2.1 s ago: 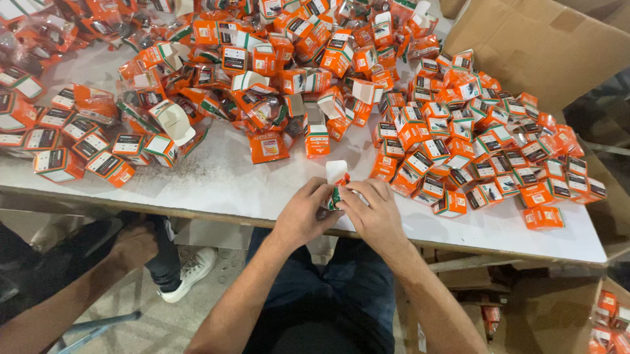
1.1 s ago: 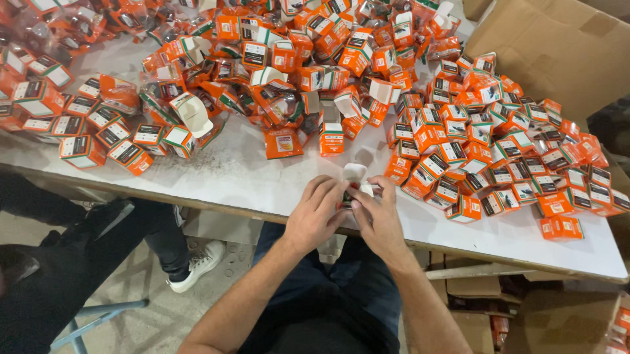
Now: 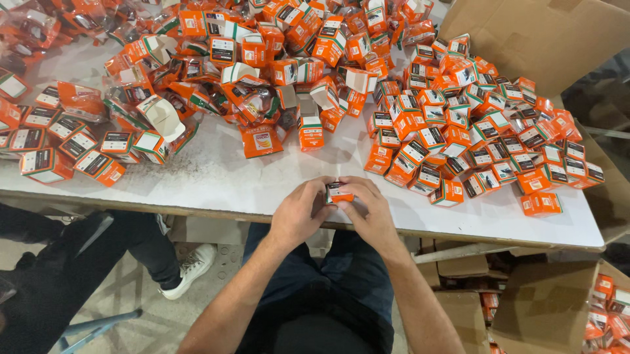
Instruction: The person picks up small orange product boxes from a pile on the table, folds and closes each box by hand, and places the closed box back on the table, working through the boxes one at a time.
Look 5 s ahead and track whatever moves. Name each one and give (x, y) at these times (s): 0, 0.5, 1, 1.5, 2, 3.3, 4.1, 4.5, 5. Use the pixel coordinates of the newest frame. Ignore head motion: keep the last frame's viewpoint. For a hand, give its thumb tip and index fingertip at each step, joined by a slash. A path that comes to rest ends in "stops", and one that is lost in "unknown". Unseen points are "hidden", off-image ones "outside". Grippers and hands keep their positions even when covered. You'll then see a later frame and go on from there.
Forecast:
small orange product box: (340, 193) (334, 191) (452, 173) (456, 162) stops
small orange product box: (311, 133) (311, 133) (311, 133) (311, 133) (344, 140) (340, 191) stops
orange plastic packet with part: (262, 142) (262, 142) (271, 139) (326, 191) (382, 205) (387, 199) (334, 197) hidden hidden
left hand: (330, 210)/(324, 187) (326, 211)/(329, 201) (270, 161)/(267, 142) (324, 202)/(322, 198) (327, 155)/(349, 142) (339, 211)/(338, 176) (340, 211)/(336, 185) (334, 216)/(331, 193) (333, 209)/(335, 194)
right hand: (342, 203)/(342, 187) (340, 210)/(337, 197) (456, 184)/(468, 171) (330, 184)/(327, 164) (373, 199)/(371, 194) (370, 211)/(401, 190) (342, 200)/(344, 188) (342, 207)/(341, 192) (348, 208)/(348, 189)

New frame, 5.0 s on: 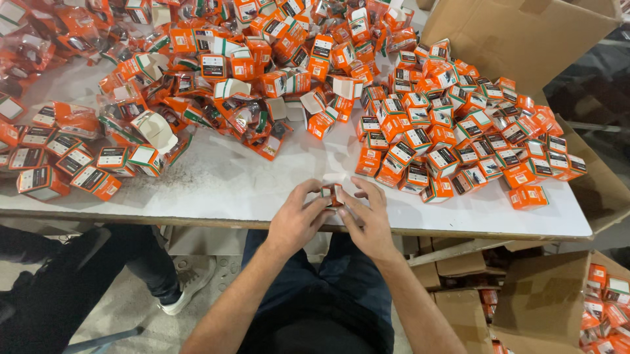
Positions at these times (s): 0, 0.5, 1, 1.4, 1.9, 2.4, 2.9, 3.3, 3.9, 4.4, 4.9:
small orange product box: (333, 195) (335, 201) (332, 196) (363, 153) (341, 133) stops
small orange product box: (313, 101) (313, 101) (313, 101) (313, 101) (313, 101) (314, 93) (310, 189) (321, 200) (327, 194) stops
orange plastic packet with part: (270, 144) (270, 144) (270, 144) (271, 138) (308, 177) (327, 191) (348, 206) (348, 198) (360, 200) hidden hidden
left hand: (327, 213)/(328, 198) (327, 214)/(324, 187) (327, 214)/(326, 208) (279, 166)/(275, 143) (286, 202)/(293, 194) (315, 103)/(322, 91) (300, 185)/(308, 169) (316, 194)/(307, 188) (328, 215)/(328, 174) (328, 212)/(325, 179) (326, 214)/(320, 186)
right hand: (342, 211)/(342, 193) (341, 213)/(333, 196) (339, 214)/(335, 198) (363, 166)/(366, 154) (302, 199)/(305, 172) (308, 202)/(307, 197) (340, 186)/(336, 175) (338, 195)/(345, 179) (344, 208)/(374, 184) (335, 213)/(325, 194) (327, 204)/(330, 188)

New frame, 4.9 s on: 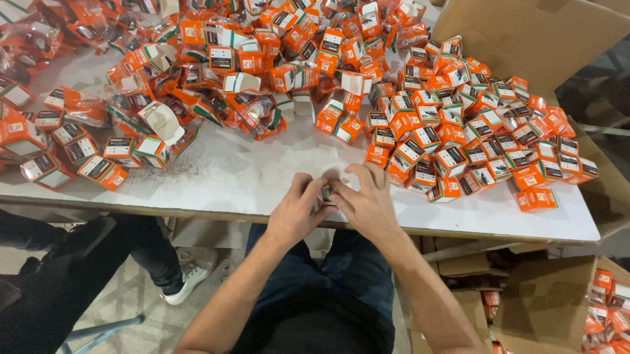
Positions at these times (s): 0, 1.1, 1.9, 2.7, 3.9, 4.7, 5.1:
small orange product box: (329, 116) (329, 116) (329, 116) (329, 116) (329, 116) (335, 194) (334, 194)
orange plastic packet with part: (256, 110) (256, 110) (256, 110) (256, 110) (334, 187) (356, 190) (358, 190)
left hand: (331, 210)/(325, 182) (330, 212)/(322, 191) (326, 210)/(326, 194) (323, 211)/(326, 198) (317, 155)/(317, 148) (318, 207)/(324, 187) (314, 206)/(322, 190)
right hand: (332, 200)/(335, 184) (342, 203)/(340, 187) (339, 203)/(336, 193) (335, 207)/(334, 195) (325, 194)/(330, 168) (344, 181)/(359, 168) (347, 180)/(353, 174)

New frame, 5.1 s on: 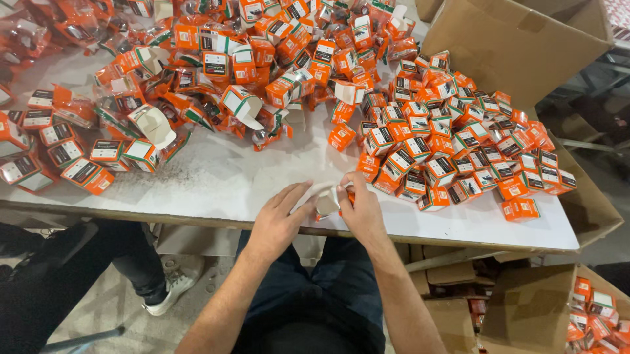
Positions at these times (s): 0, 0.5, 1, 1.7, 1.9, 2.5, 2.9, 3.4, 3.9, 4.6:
small orange product box: (326, 202) (330, 194) (326, 198) (325, 198) (321, 190) (330, 184) (323, 188) (327, 198) (321, 193) (375, 151)
orange plastic packet with part: (349, 198) (344, 191) (339, 192) (325, 201) (321, 193) hidden hidden hidden hidden hidden
left hand: (306, 213)/(313, 198) (324, 212)/(322, 189) (329, 214)/(324, 173) (330, 215)/(324, 189) (324, 209)/(311, 181) (321, 207)/(322, 189) (321, 209)/(320, 194) (318, 212)/(310, 195) (315, 213)/(318, 202) (369, 161)/(367, 141)
right hand: (338, 188)/(345, 182) (332, 191)/(342, 178) (332, 211)/(347, 188) (330, 199)/(330, 191) (325, 191)/(326, 185) (333, 192)/(330, 180) (332, 199)/(331, 184) (330, 209)/(329, 193) (327, 213)/(324, 198) (364, 207)/(365, 198)

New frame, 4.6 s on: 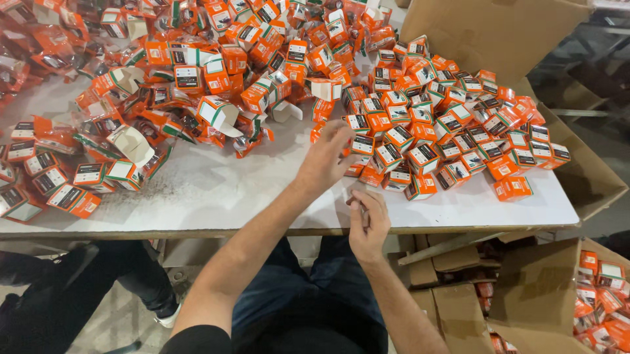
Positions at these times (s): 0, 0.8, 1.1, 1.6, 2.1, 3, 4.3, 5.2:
small orange product box: hidden (310, 165) (296, 149) (296, 149) (296, 149) (313, 198) (309, 195) (315, 198)
small orange product box: (219, 114) (219, 114) (219, 114) (228, 104) (240, 140) stops
orange plastic packet with part: (252, 141) (254, 142) (255, 143) hidden hidden (338, 193) (313, 185) (313, 199)
left hand: (357, 156)/(351, 137) (286, 130)/(289, 124) (262, 131)/(254, 123) (254, 144)/(257, 137) (275, 164)/(274, 155) (313, 207)/(303, 187) (310, 218)/(310, 176) (313, 217)/(311, 184)
right hand: (356, 202)/(356, 193) (311, 187)/(310, 160) (318, 175)/(318, 149) (298, 196)/(298, 177) (291, 220)/(288, 193) (327, 186)/(336, 174) (306, 195)/(319, 182) (324, 209)/(326, 192)

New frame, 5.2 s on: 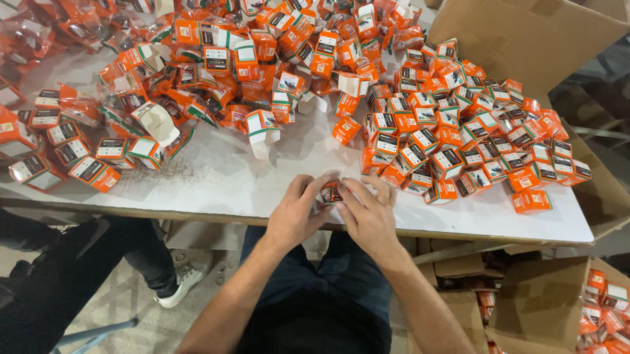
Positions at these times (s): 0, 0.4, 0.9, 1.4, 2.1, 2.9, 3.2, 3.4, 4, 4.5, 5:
small orange product box: (330, 193) (336, 188) (331, 186) (331, 194) (332, 194) (354, 185) (376, 184) (375, 184) (368, 179) stops
small orange product box: (312, 102) (312, 102) (312, 102) (312, 102) (312, 102) (312, 102) (314, 103) (286, 118) (181, 177) (258, 186) (278, 184)
orange plastic packet with part: hidden hidden hidden hidden hidden hidden hidden hidden hidden (254, 91) (321, 209)
left hand: (325, 212)/(326, 178) (322, 210)/(329, 186) (320, 209)/(325, 197) (319, 208)/(319, 184) (319, 212)/(324, 199) (325, 210)/(328, 190) (312, 137)/(315, 127) (312, 109)/(312, 97) (174, 188)/(175, 178) (267, 201)/(250, 198) (291, 199)/(272, 187)
right hand: (337, 205)/(341, 187) (331, 205)/(336, 190) (338, 201)/(334, 189) (332, 208)/(334, 190) (338, 212)/(336, 198) (347, 200)/(351, 193) (362, 200)/(361, 190) (359, 203)/(358, 195) (230, 140)/(221, 125) (251, 99)/(250, 80) (312, 212)/(319, 202)

